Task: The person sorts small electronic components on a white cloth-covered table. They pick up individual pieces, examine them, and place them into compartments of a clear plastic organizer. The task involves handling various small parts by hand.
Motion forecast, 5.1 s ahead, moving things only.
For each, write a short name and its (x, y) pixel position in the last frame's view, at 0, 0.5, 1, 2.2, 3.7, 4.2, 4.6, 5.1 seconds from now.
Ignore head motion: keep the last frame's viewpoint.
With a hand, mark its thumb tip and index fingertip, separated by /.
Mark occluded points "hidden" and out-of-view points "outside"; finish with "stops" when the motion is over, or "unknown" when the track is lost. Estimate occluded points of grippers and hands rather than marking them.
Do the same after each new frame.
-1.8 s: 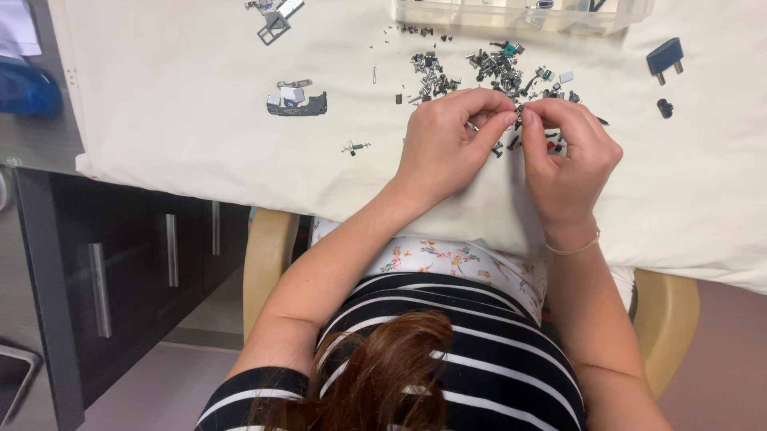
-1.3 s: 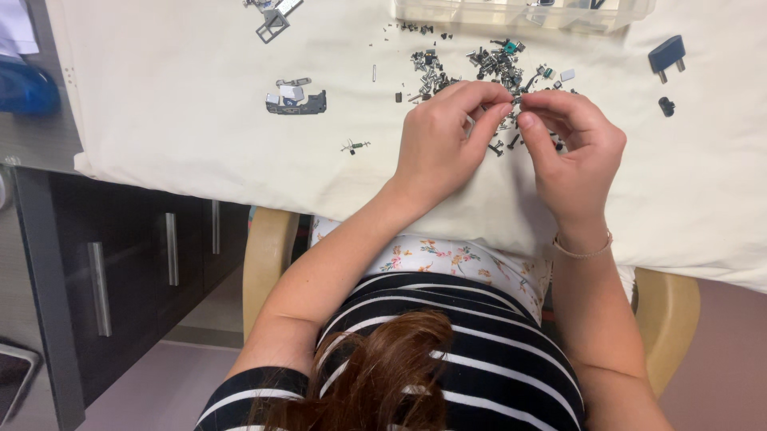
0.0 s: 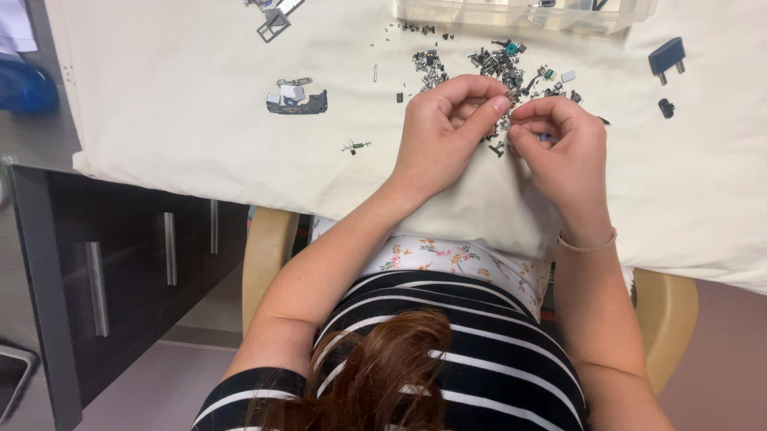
small dark metal-framed component: (509, 102) (516, 117) (523, 137) outside hidden hidden hidden hidden
left hand: (504, 104)/(506, 96) (510, 119)/(521, 110) (517, 134)/(530, 132) (488, 118)/(492, 114) (483, 129)/(491, 123) (333, 107)/(331, 106) (275, 90)/(282, 74) (499, 179)/(499, 107)
right hand: (515, 129)/(517, 118) (523, 121)/(529, 102) (521, 131)/(537, 130) outside (509, 118)/(514, 117) (496, 132)/(491, 138) (519, 133)/(506, 139) (539, 136)/(537, 133)

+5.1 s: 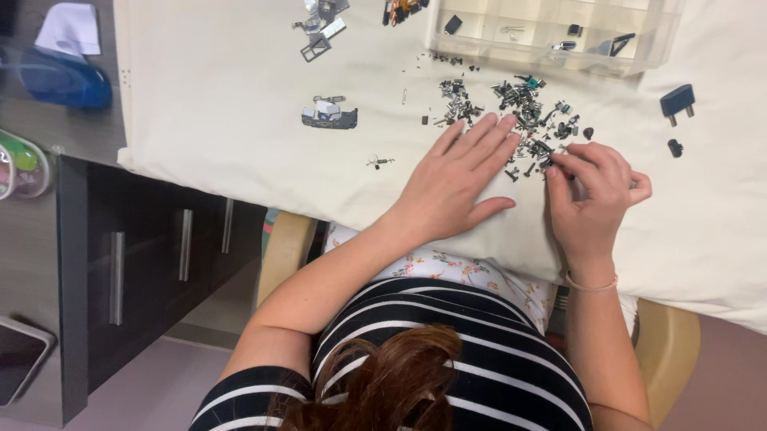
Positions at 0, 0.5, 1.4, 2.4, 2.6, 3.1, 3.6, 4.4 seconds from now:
black and silver camera module: hidden hidden (558, 144) (561, 154) (565, 151) (620, 77) (562, 29) (562, 29)
left hand: (513, 203)/(518, 137) (527, 211)/(528, 143) (552, 157)/(556, 142) (548, 165)/(570, 134) (553, 162)/(562, 133) (542, 156)/(554, 133) (468, 138)/(476, 118) (458, 138)/(462, 128)
right hand: (553, 165)/(551, 162) (579, 134)/(577, 130) (574, 144)/(568, 148) (571, 153)/(578, 155) (574, 150)/(582, 154) (630, 83)/(640, 80) (614, 51)/(619, 42) (546, 106)/(538, 111)

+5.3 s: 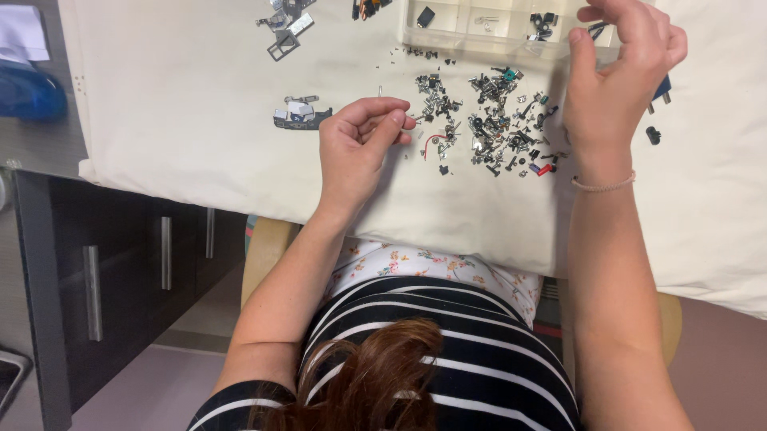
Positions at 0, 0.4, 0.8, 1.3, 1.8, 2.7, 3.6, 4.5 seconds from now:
teal and black round component: (509, 74) (509, 74) (509, 74) (509, 74) (509, 74) (508, 72) (511, 120) (569, 7)
small black and silver part: hidden hidden (438, 89) (486, 96) (579, 1) hidden hidden hidden
left hand: (401, 113)/(406, 108) (384, 115)/(391, 110) (387, 113)/(394, 108) (479, 108)/(480, 93) (446, 112)/(450, 113) (438, 137)/(440, 139) (502, 126)/(501, 118) (463, 131)/(465, 127)
right hand: (580, 32)/(586, 14) (446, 72)/(426, 76) (443, 83)/(440, 83) (492, 89)/(483, 90) outside (527, 74)/(513, 68) (518, 122)/(518, 122) (577, 12)/(577, 17)

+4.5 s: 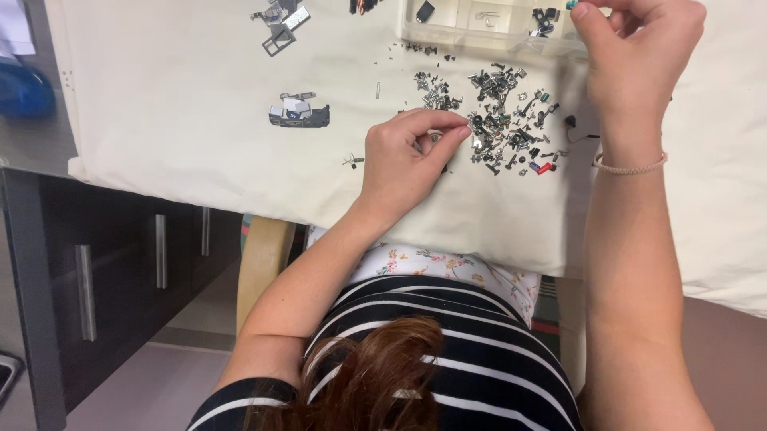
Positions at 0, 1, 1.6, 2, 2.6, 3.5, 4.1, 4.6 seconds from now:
teal and black round component: (572, 5) (540, 28) stops
small green and silver component: (542, 96) (559, 109) hidden hidden (571, 117) stops
tiny silver metal part: hidden hidden hidden (522, 73) (510, 136) (519, 110) hidden hidden
left hand: (464, 131)/(465, 127) (461, 154)/(461, 150) (454, 155)/(455, 152) (451, 156)/(451, 155) (501, 139)/(506, 130) (476, 146)/(476, 134) (387, 140)/(366, 126) (355, 123)/(344, 116)
right hand: (580, 9)/(580, 15) (568, 119)/(559, 109) (530, 134)/(493, 125) (530, 72)/(527, 76) (518, 139)/(512, 137) (521, 113)/(527, 106) (486, 22)/(487, 35) (427, 140)/(419, 117)

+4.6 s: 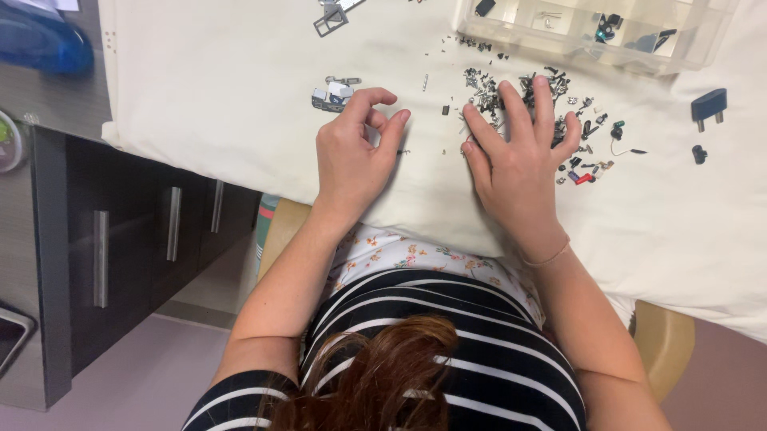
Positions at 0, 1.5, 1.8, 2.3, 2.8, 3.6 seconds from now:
small black square chip: hidden (372, 94) (315, 76) (308, 71) stops
left hand: (403, 115)/(392, 106) (362, 99)/(367, 96) (301, 82)/(315, 86) (295, 103)/(298, 46) (499, 197)/(526, 136) (490, 216)/(521, 162)
right hand: (471, 139)/(466, 114) (483, 136)/(477, 132) (487, 139)/(479, 136) (525, 156)/(538, 123) (537, 181)/(544, 144) (551, 184)/(544, 167)

